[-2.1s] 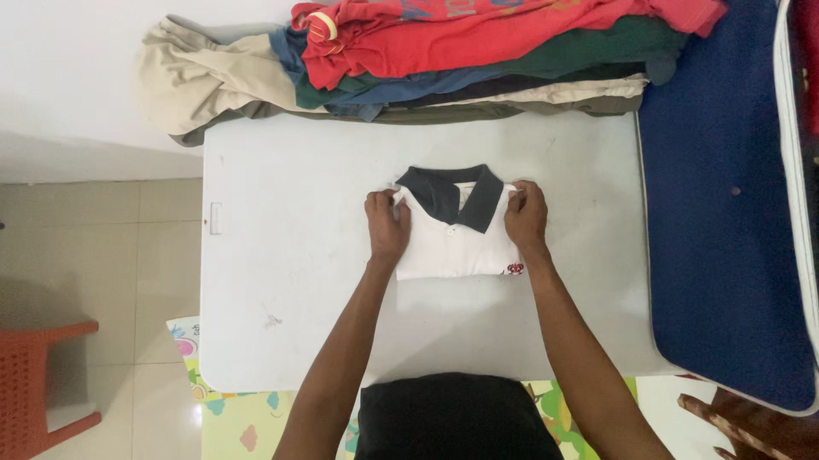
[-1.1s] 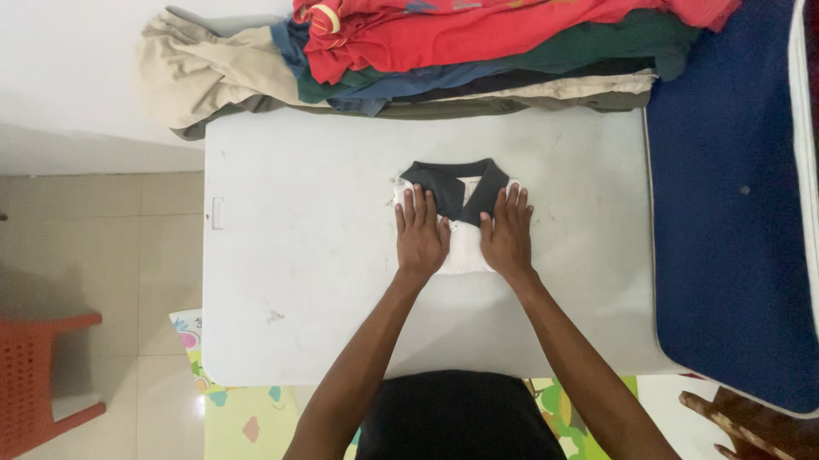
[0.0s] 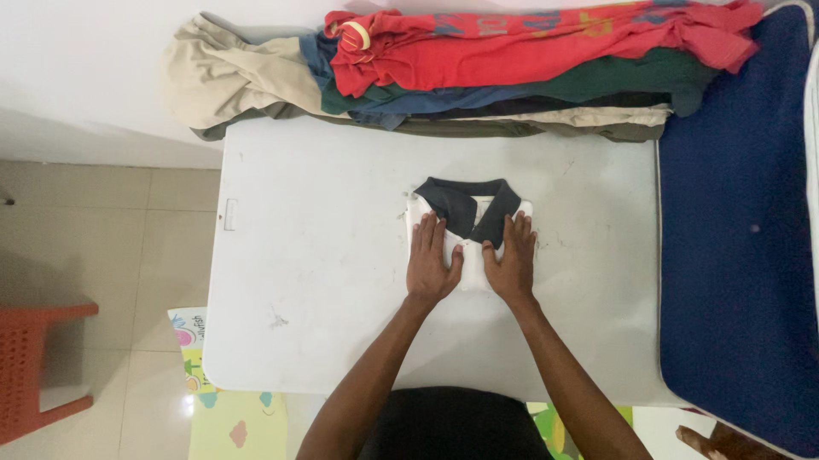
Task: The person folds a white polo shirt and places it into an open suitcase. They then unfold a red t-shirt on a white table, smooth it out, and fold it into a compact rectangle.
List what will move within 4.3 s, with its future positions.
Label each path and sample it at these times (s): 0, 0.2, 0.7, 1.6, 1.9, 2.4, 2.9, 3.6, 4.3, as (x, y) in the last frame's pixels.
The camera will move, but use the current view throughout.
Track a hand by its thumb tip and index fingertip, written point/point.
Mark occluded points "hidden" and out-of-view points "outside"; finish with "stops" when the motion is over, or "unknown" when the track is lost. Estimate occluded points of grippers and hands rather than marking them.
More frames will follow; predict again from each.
left hand: (458, 247)/(442, 219) (445, 243)/(443, 222) (434, 249)/(424, 223) (436, 236)/(437, 227) (452, 229)/(464, 210) (459, 238)/(453, 216) (470, 225)/(471, 218) (495, 212)/(493, 209) (480, 207)/(484, 193)
right hand: (486, 244)/(510, 216) (490, 228)/(507, 204) (463, 216)/(467, 207) (454, 232)/(459, 219) (453, 231)/(460, 223) (458, 233)/(462, 225) (510, 196)/(507, 190) (520, 216)/(522, 209) (508, 205)/(515, 189)

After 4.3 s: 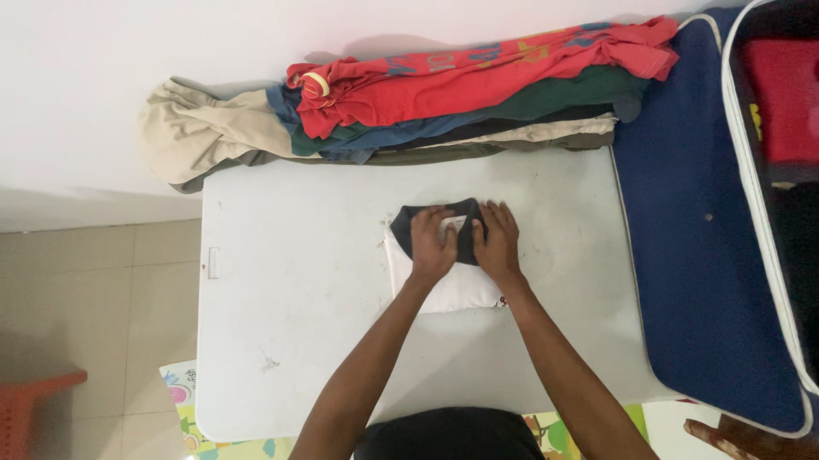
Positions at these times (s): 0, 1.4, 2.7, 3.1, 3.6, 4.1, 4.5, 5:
white polo shirt with dark collar: (450, 259) (448, 263) (452, 297) (444, 319) (440, 346) (454, 361) (561, 415) outside
left hand: (450, 226)/(452, 213) (411, 274)/(393, 249) (415, 282)/(399, 274) (406, 287)/(400, 290) (405, 316)/(406, 303) (415, 327)/(424, 307) (496, 379)/(524, 334) (711, 402)/(744, 365)
right hand: (477, 222)/(482, 205) (478, 247)/(494, 223) (492, 296)/(504, 282) (490, 320)/(505, 304) (477, 365)/(504, 337) (495, 387)/(521, 364) (603, 444)/(634, 415) outside

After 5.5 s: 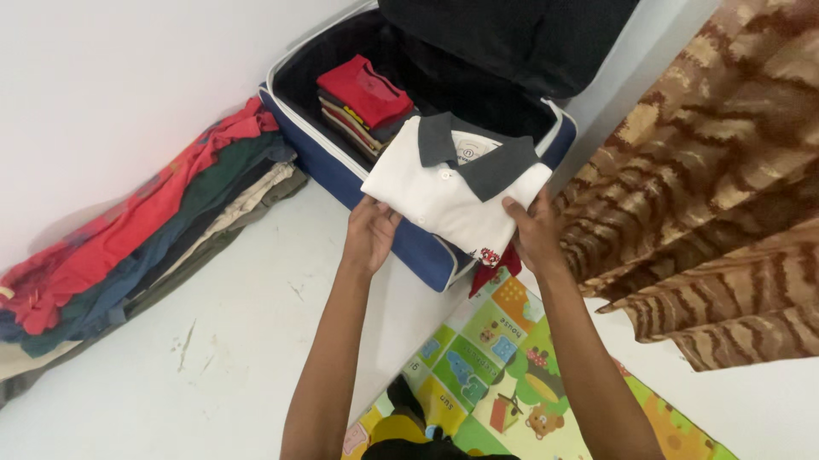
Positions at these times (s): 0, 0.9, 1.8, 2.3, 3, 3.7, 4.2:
white polo shirt with dark collar: (457, 185) (443, 44) (450, 26) (473, 80) (465, 121) (455, 117) (457, 114)
left hand: (385, 203)/(391, 174) (396, 33)/(392, 29) (413, 17)/(395, 24) (442, 64)/(404, 84) (431, 111)/(407, 127) (417, 111)/(407, 123) (475, 110)/(423, 88)
right hand: (506, 201)/(522, 169) outside/(482, 21) outside (472, 49)/(478, 53) (469, 97)/(470, 101) (459, 89)/(458, 89) (489, 99)/(448, 67)

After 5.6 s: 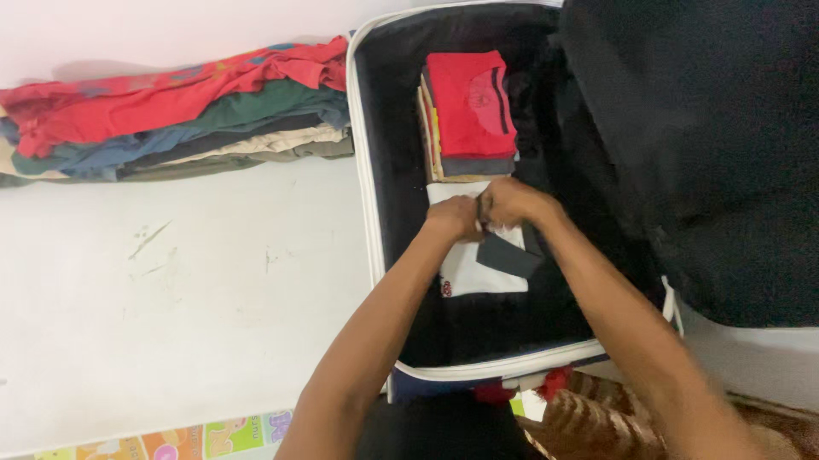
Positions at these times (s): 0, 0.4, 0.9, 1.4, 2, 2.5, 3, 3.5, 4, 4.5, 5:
red t-shirt with colorful lettering: (173, 100) (173, 100) (173, 100) (173, 100) (173, 100) (173, 100) (168, 92) (180, 96) (157, 78) (133, 49) (125, 75)
left hand: (479, 243)/(470, 213) (430, 136)/(419, 102) (250, 157)/(253, 139) (188, 218)/(191, 211) (117, 217)/(121, 210) (58, 172)/(57, 158) (28, 125)/(13, 89) (37, 115)/(22, 103) outside outside outside
right hand: (494, 218)/(491, 221) (418, 111)/(425, 107) (260, 136)/(259, 139) (267, 185)/(278, 184) (280, 176)/(289, 173) (215, 107)/(214, 99) (223, 58)/(212, 29) (228, 50)/(229, 42) (200, 22)/(194, 12) outside (194, 16)/(197, 11)

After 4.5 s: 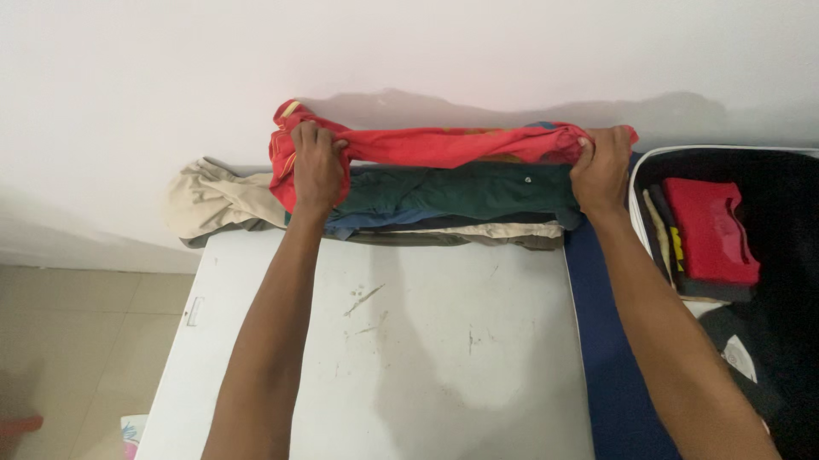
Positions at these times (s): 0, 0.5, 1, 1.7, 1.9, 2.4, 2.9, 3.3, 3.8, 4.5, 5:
red t-shirt with colorful lettering: (454, 146) (441, 166) (438, 236) (432, 285) (435, 288) (432, 317) (435, 359) (432, 371) (433, 372) (433, 355) (434, 325)
left hand: (342, 139)/(333, 137) (337, 165)/(326, 163) (335, 237)/(324, 236) (358, 307)/(346, 285) (369, 322)/(351, 290) (366, 369)/(351, 342) (367, 428)/(352, 395) (361, 456)/(348, 417) (326, 428)/(328, 398) (317, 353)/(320, 346) (336, 334)/(332, 311)
right hand: (584, 140)/(588, 136) (584, 158)/(588, 154) (559, 221)/(563, 221) (533, 317)/(541, 315) (514, 340)/(530, 317) (521, 382)/(529, 368) (525, 441)/(535, 425) (525, 455)/(531, 437) (542, 418)/(539, 398) (545, 367)/(548, 359) (502, 354)/(513, 335)

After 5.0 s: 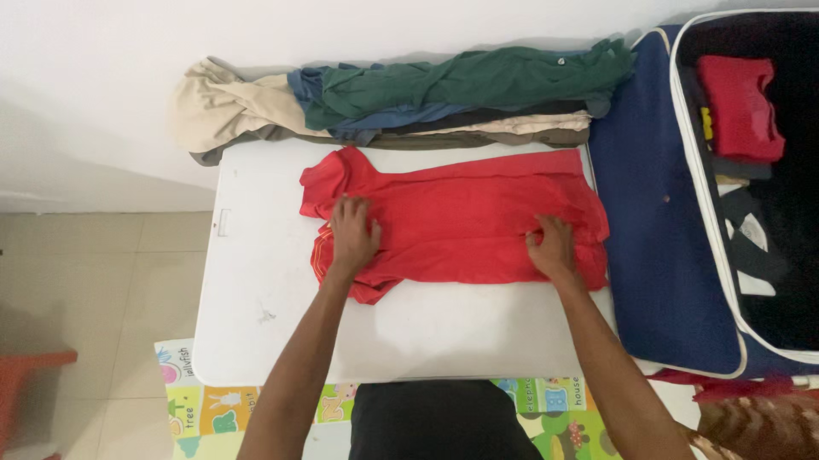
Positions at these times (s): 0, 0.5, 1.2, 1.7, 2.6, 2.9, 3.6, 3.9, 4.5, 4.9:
red t-shirt with colorful lettering: (458, 224) (454, 228) (457, 241) (455, 267) (449, 286) (449, 286) (448, 293) (448, 299) stops
left hand: (375, 223)/(369, 200) (380, 271)/(374, 255) (393, 293)/(387, 276) (392, 348)/(385, 326) (374, 392)/(375, 378) (375, 398)/(375, 380) (352, 391)/(356, 382) (354, 395)/(357, 384) (351, 399)/(356, 386) (343, 398)/(346, 381)
right hand: (528, 232)/(537, 213) (519, 262)/(542, 247) (519, 284)/(551, 266) (517, 330)/(535, 311) (541, 330)/(564, 317) (554, 318)/(570, 304) (567, 331)/(582, 321) (578, 342)/(604, 331) (570, 353)/(591, 338) (591, 352)/(607, 334)

